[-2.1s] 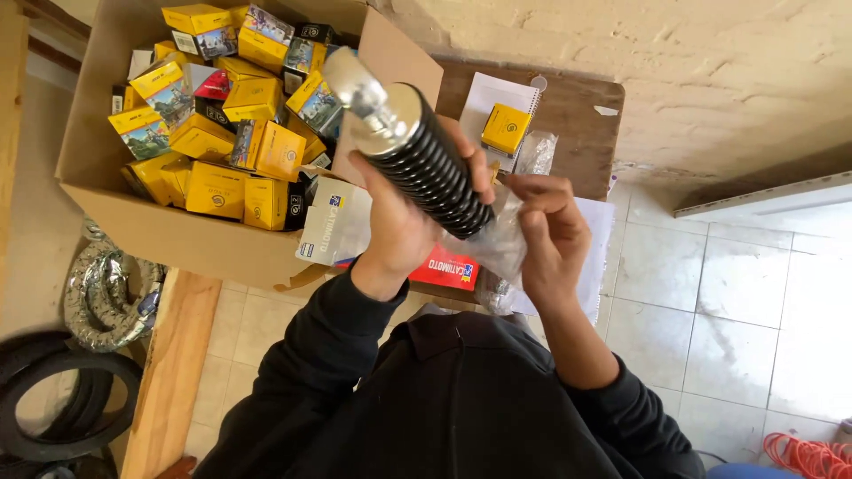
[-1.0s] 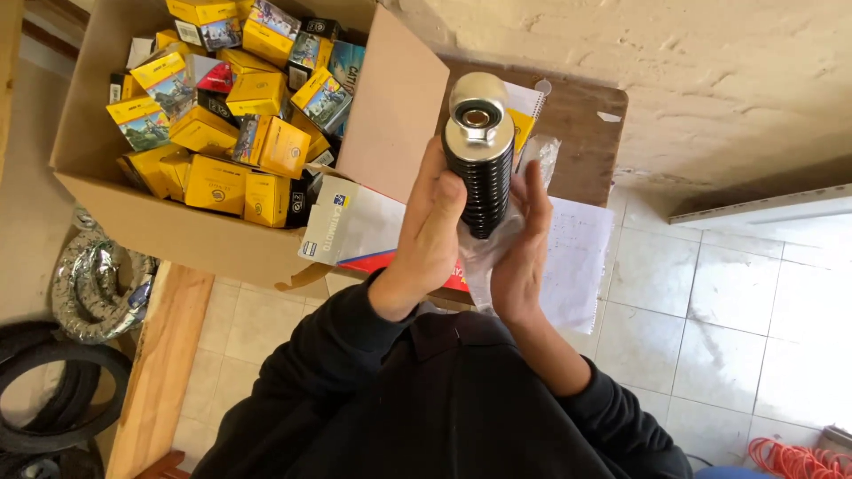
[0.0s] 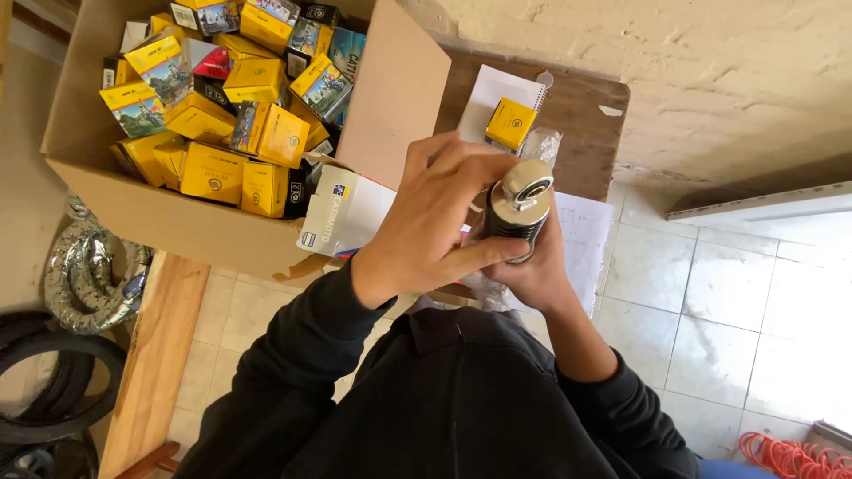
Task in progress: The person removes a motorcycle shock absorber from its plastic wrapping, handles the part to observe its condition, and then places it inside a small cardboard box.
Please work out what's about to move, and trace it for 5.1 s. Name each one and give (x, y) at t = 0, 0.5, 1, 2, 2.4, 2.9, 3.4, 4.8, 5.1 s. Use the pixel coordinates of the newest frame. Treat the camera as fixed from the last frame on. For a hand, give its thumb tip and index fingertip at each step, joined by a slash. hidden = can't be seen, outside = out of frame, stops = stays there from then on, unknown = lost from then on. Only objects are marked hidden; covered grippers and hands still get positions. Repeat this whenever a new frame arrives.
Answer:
shock absorber with black spring: (516, 217) (564, 210) (583, 223) (640, 269) (657, 285) (597, 275) (577, 266) (571, 275) (597, 251)
clear plastic sleeve: (495, 286) (507, 264) (538, 240) (609, 270) (636, 277) (585, 272) (573, 266) (586, 282) (646, 243)
left hand: (525, 250)/(520, 166) (513, 236)/(524, 181) (577, 267)/(566, 226) (614, 247)/(618, 260) (656, 255)/(650, 258) (594, 248)/(593, 253) (576, 245)/(571, 251) (584, 227)/(582, 228) (597, 295)/(581, 219)
right hand: (477, 250)/(509, 195) (525, 229)/(534, 190) (551, 243)/(583, 198) (615, 278)/(665, 251) (628, 288)/(667, 267) (578, 287)/(604, 254) (580, 289)/(585, 285) (547, 273)/(563, 257) (565, 267)/(590, 248)

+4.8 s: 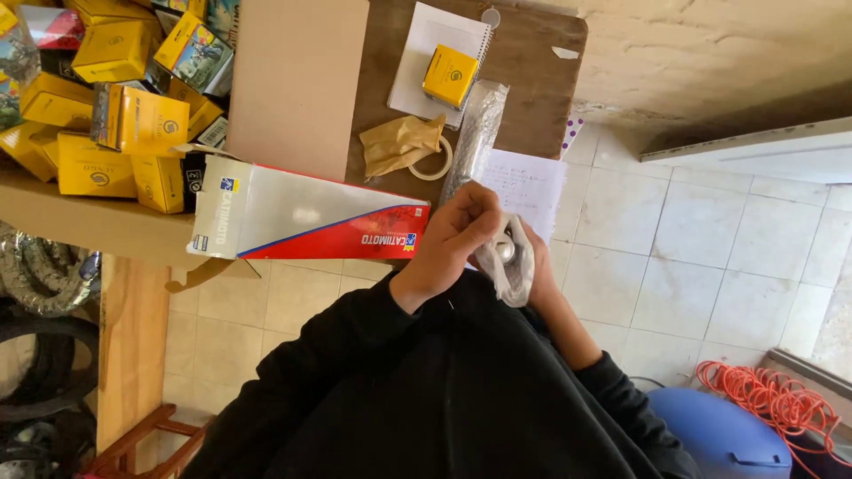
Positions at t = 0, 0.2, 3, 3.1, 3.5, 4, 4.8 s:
shock absorber with black spring: (503, 253) (531, 225) hidden (505, 313) (335, 293) (329, 289) (327, 292)
clear plastic sleeve: (510, 266) (580, 215) hidden (482, 307) (350, 292) (329, 289) (327, 292)
red and white Catimoto box: (310, 216) (310, 216) (378, 281) (379, 280) (377, 275) (387, 262) (386, 292)
left hand: (496, 214)/(498, 213) (515, 284)/(503, 198) (337, 323)/(328, 327) (345, 328)/(318, 320) (356, 327)/(308, 284) (347, 318)/(298, 271) (349, 319)/(327, 279)
right hand: (478, 252)/(496, 233) (497, 245)/(525, 221) unknown

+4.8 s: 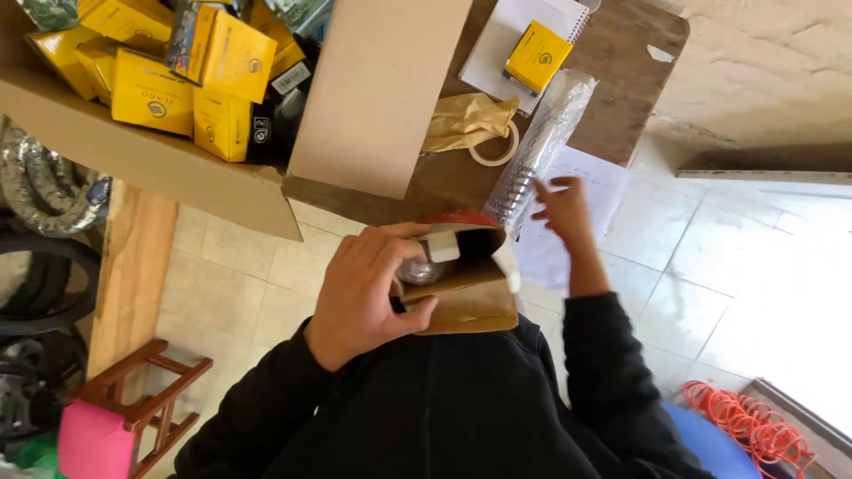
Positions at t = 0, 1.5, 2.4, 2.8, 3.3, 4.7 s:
shock absorber with black spring: (419, 269) (433, 258) (418, 276) (414, 280) hidden hidden
clear plastic sleeve: (419, 269) (433, 258) hidden hidden hidden hidden
plastic-wrapped shock absorber with chrome spring: (541, 150) (733, 357) (604, 273) (486, 295) (463, 279) (463, 242)
red and white Catimoto box: (455, 273) (467, 270) (447, 296) (439, 302) (459, 297) (449, 272)
left hand: (438, 300)/(424, 255) (444, 297)/(456, 209) (433, 311)/(451, 227) (437, 314)/(458, 239) (442, 308)/(458, 252) (431, 318)/(416, 269)
right hand: (537, 179)/(559, 183) (766, 363)/(778, 334) (578, 279)/(576, 264) (485, 294)/(479, 256) (482, 289)/(484, 273) (569, 296)/(604, 225)

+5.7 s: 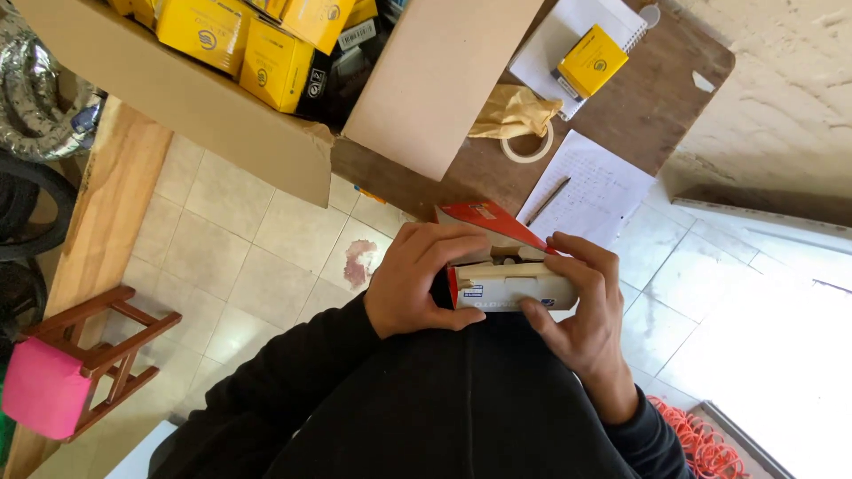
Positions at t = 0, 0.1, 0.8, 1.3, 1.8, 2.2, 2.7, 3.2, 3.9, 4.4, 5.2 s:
left hand: (488, 319)/(486, 241) (490, 321)/(488, 253) (499, 299)/(505, 237) (495, 311)/(514, 237) (496, 283)/(503, 260) (508, 278)/(516, 251) (508, 271)/(513, 251) (510, 265)/(503, 253) (500, 308)/(496, 248) (507, 304)/(502, 255) (504, 304)/(506, 236)
right hand: (522, 306)/(553, 260) (525, 308)/(552, 265) (531, 292)/(546, 266) (555, 285)/(550, 278) (515, 309)/(542, 281) (511, 309)/(544, 280) (499, 319)/(547, 275) (492, 322)/(534, 250) (519, 254)/(516, 241) (547, 231)/(514, 236) (509, 293)/(526, 261)

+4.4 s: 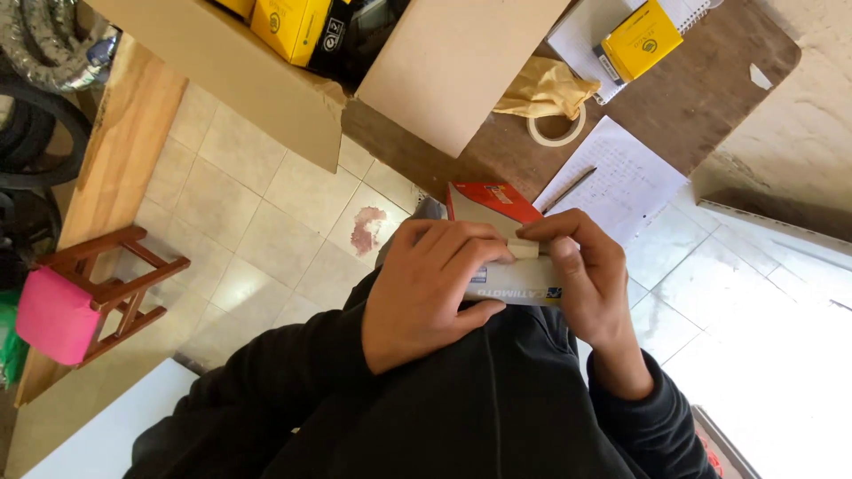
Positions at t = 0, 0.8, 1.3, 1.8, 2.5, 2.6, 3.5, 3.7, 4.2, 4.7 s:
red and white Catimoto box: (506, 247) (507, 243) (501, 244) (496, 240) (503, 237) (505, 238) (506, 211) (515, 183) (495, 195) (531, 213)
yellow cloth: (545, 89) (545, 89) (545, 89) (545, 89) (545, 89) (545, 89) (545, 89) (543, 86) (575, 181) (501, 220)
left hand: (508, 301)/(509, 251) (505, 303)/(516, 230) (501, 269)/(517, 256) (503, 273)/(512, 259) (506, 271)/(505, 260) (504, 270)/(512, 260) (505, 253)/(499, 165) (500, 219)/(490, 114) (471, 206)/(439, 95) (497, 197)/(480, 124)
right hand: (562, 230)/(525, 229) (511, 290)/(534, 259) (511, 311)/(532, 280) (501, 310)/(528, 285) (502, 309)/(528, 258) (506, 307)/(527, 259) (579, 145)/(596, 136) (551, 119)/(579, 91) (562, 210)/(566, 195) (452, 275)/(482, 212)

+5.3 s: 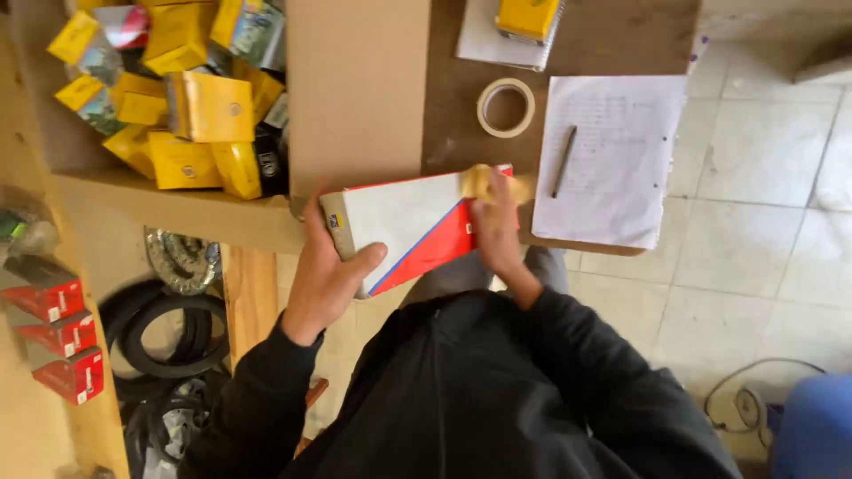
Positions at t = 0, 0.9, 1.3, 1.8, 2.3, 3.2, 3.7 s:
red and white Catimoto box: (415, 229) (466, 226) (440, 249) (448, 251) (482, 209) (443, 119) (395, 162)
yellow cloth: (493, 186) (486, 263) (435, 218) (469, 217) (440, 249) (504, 160) (603, 194)
left hand: (382, 247)/(322, 184) (451, 290)/(476, 287) (424, 329)/(452, 323) (405, 265)/(451, 245) (497, 271)/(434, 167) (458, 146)/(418, 116) (285, 168)/(317, 135)
right hand: (470, 209)/(483, 176) (515, 355)/(463, 245) (432, 261)/(428, 238) (472, 251)/(447, 226) (404, 334)/(409, 271) (467, 232)/(453, 206) (575, 221)/(615, 194)

